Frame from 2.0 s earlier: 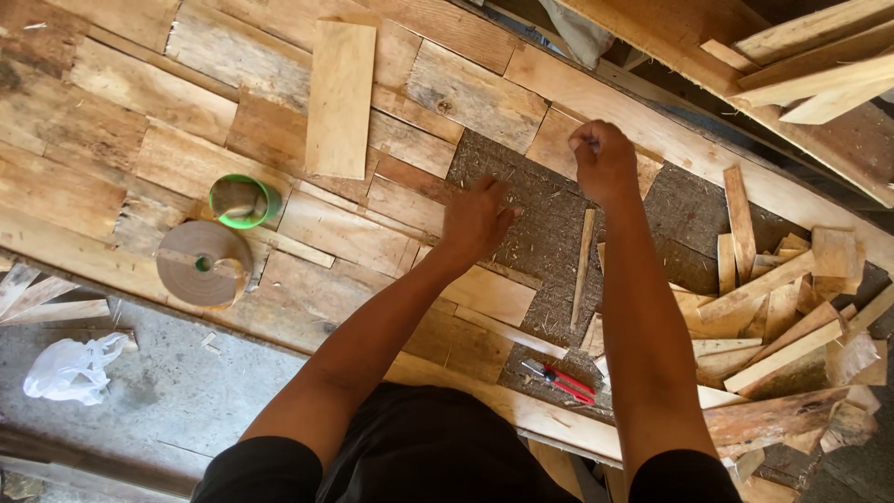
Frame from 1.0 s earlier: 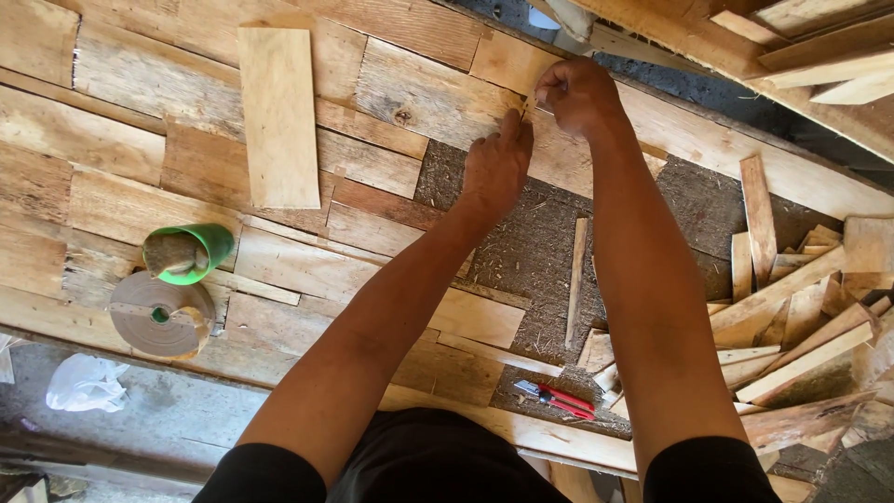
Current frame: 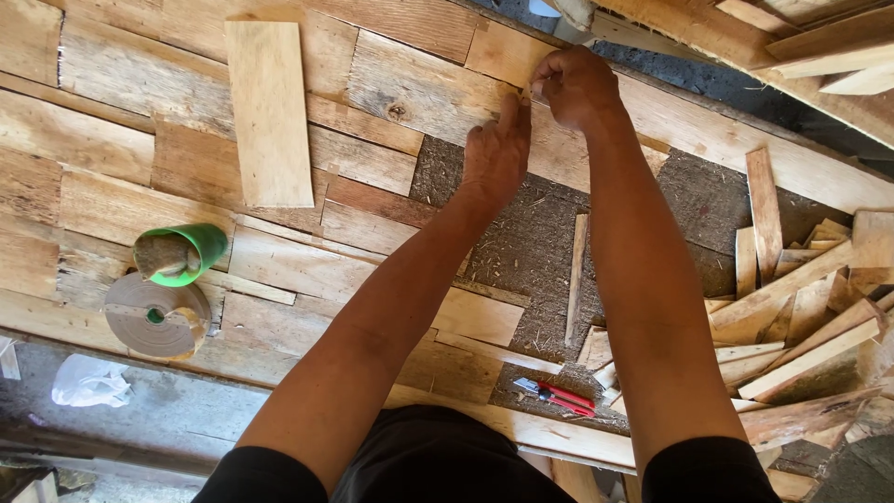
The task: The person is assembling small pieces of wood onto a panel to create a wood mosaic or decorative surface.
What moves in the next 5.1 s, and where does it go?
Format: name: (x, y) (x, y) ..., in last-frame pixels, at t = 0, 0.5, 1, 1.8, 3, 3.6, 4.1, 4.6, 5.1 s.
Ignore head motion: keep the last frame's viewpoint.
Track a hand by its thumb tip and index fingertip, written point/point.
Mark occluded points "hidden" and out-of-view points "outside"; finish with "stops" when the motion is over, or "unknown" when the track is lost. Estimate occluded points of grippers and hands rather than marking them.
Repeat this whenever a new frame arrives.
left hand: (509, 147)/(517, 95) (504, 144)/(514, 100) (511, 146)/(514, 102) (510, 147)/(516, 98) (511, 152)/(518, 109) (527, 135)/(508, 89) (402, 172)/(396, 102) (371, 237)/(355, 162) (373, 198)/(346, 159)
right hand: (535, 87)/(538, 85) (541, 77)/(538, 84) (536, 77)/(540, 83) (536, 75)/(541, 80) (530, 76)/(557, 75) (532, 97)/(555, 66) (538, 94)/(531, 90) (446, 207)/(449, 205) (400, 209)/(404, 199)

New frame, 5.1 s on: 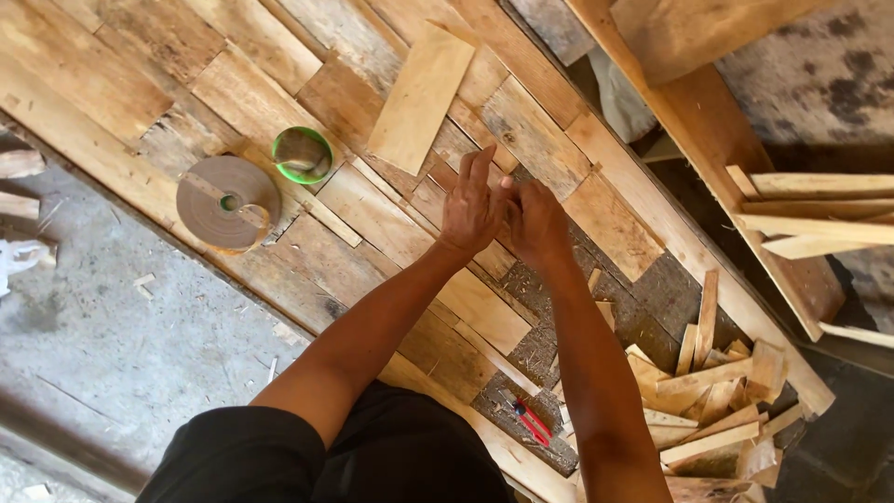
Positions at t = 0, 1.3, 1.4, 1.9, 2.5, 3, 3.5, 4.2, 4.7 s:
left hand: (507, 176)/(491, 144) (504, 116)/(501, 90) (504, 116)/(501, 90) (503, 123)/(503, 97) (507, 128)/(499, 103) (506, 129)/(499, 102) (503, 131)/(496, 105) (507, 120)/(489, 88) (509, 167)/(497, 123)
right hand: (506, 198)/(512, 193) (513, 66)/(513, 67) (512, 67)/(513, 70) (513, 66)/(513, 67) (513, 61)/(513, 69) (515, 51)/(521, 54) (509, 56)/(522, 62) (514, 110)/(533, 84) (519, 359)/(532, 345)

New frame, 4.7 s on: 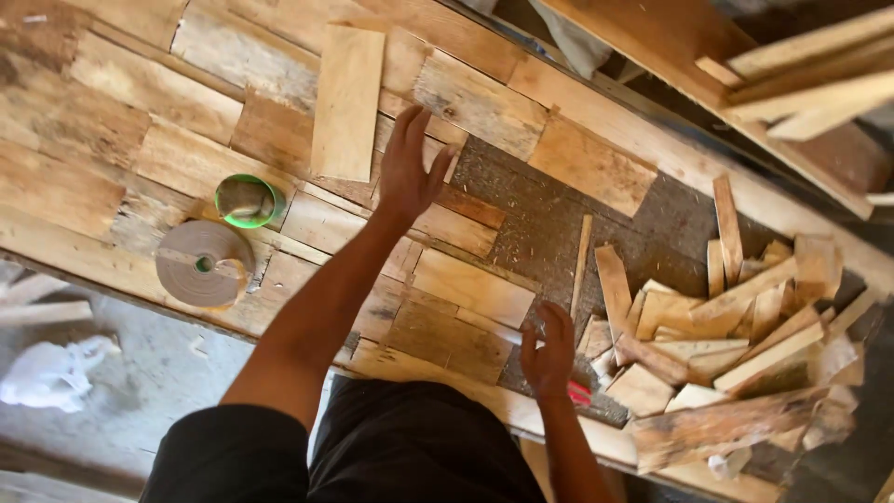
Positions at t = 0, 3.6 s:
red utility knife: (576, 393) (506, 304)
right hand: (529, 323)/(538, 306) (509, 333)/(520, 317)

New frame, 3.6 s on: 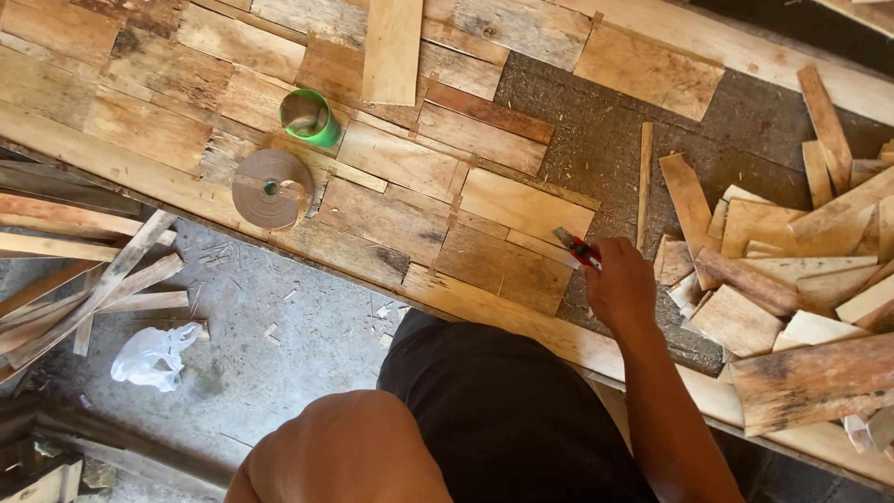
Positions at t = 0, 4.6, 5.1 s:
red utility knife: (580, 250) (504, 228) (501, 221)
right hand: (584, 270)/(595, 251) (522, 235)/(520, 228) (517, 228)/(519, 215)

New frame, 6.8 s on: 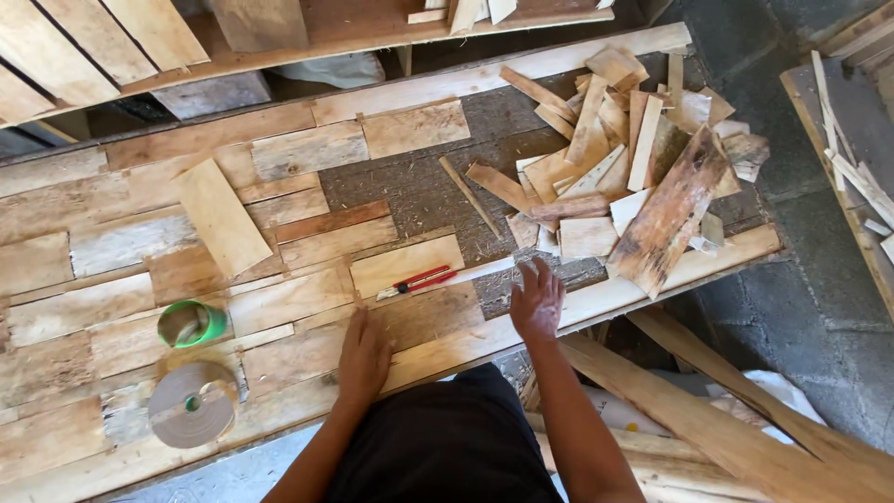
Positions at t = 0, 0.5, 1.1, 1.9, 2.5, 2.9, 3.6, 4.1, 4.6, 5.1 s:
plain pale rectangular veneer piece: (553, 173) (553, 173) (563, 164) (582, 165) (442, 208) (393, 247) (359, 248) (445, 245) (533, 227) (614, 195)
thin wooden stick: (471, 197) (471, 197) (471, 197) (471, 197) (471, 197) (463, 195) (473, 192) (618, 190) (678, 173) (678, 173)
narrow pale veneer strip: hidden hidden hidden (605, 106) (545, 91) stops
left hand: (387, 341)/(373, 316) (426, 354)/(415, 346) (439, 354)/(426, 340) (421, 339)/(410, 321) (385, 227)/(363, 211) (346, 269)/(338, 262) (329, 288)/(321, 284) (392, 278)/(386, 272) (447, 268)/(447, 263) (420, 325)/(422, 330)
right hand: (513, 288)/(522, 264) (538, 200)/(535, 177) (535, 183)/(530, 161) (588, 164)/(596, 159) (507, 195)/(518, 175) (486, 206)/(487, 194) (499, 229)/(496, 220) (589, 221)/(609, 206) (559, 228)/(557, 215) (641, 197)/(641, 186)

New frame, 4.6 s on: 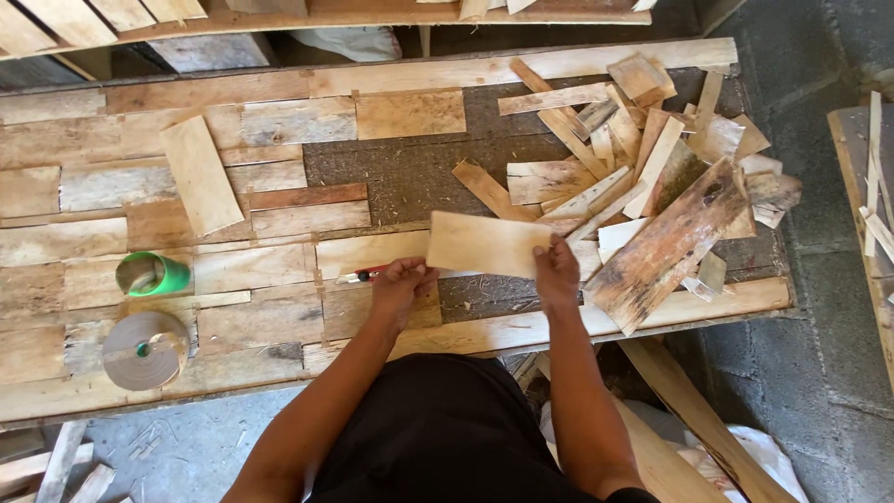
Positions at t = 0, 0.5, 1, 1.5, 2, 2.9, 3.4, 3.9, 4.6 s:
plain pale rectangular veneer piece: (489, 245) (581, 228) (642, 164) (635, 172) stops
wide pale veneer piece with dark-stained end: (548, 180) (548, 180) (548, 180) (548, 180) (548, 180) (559, 193) (593, 155) (587, 170) (430, 206)
reddish-brown wood strip: (539, 236) (539, 236) (539, 236) (539, 236) (531, 242) (534, 229) (507, 239) stops
left hand: (419, 268)/(420, 263) (385, 320)/(387, 325) (393, 330)/(386, 326) (396, 330)/(388, 325) (398, 331)/(389, 326) (402, 335)/(400, 328) (404, 330)/(402, 322) (401, 328)/(399, 320) (367, 268)/(362, 261)
right hand: (539, 247)/(541, 233) (634, 230)/(637, 218) (676, 207)/(694, 202) (538, 247)/(528, 228) (542, 245)/(523, 234) (559, 181)/(556, 181) (678, 143)/(677, 139) (646, 206)/(647, 200) (494, 217)/(494, 212)

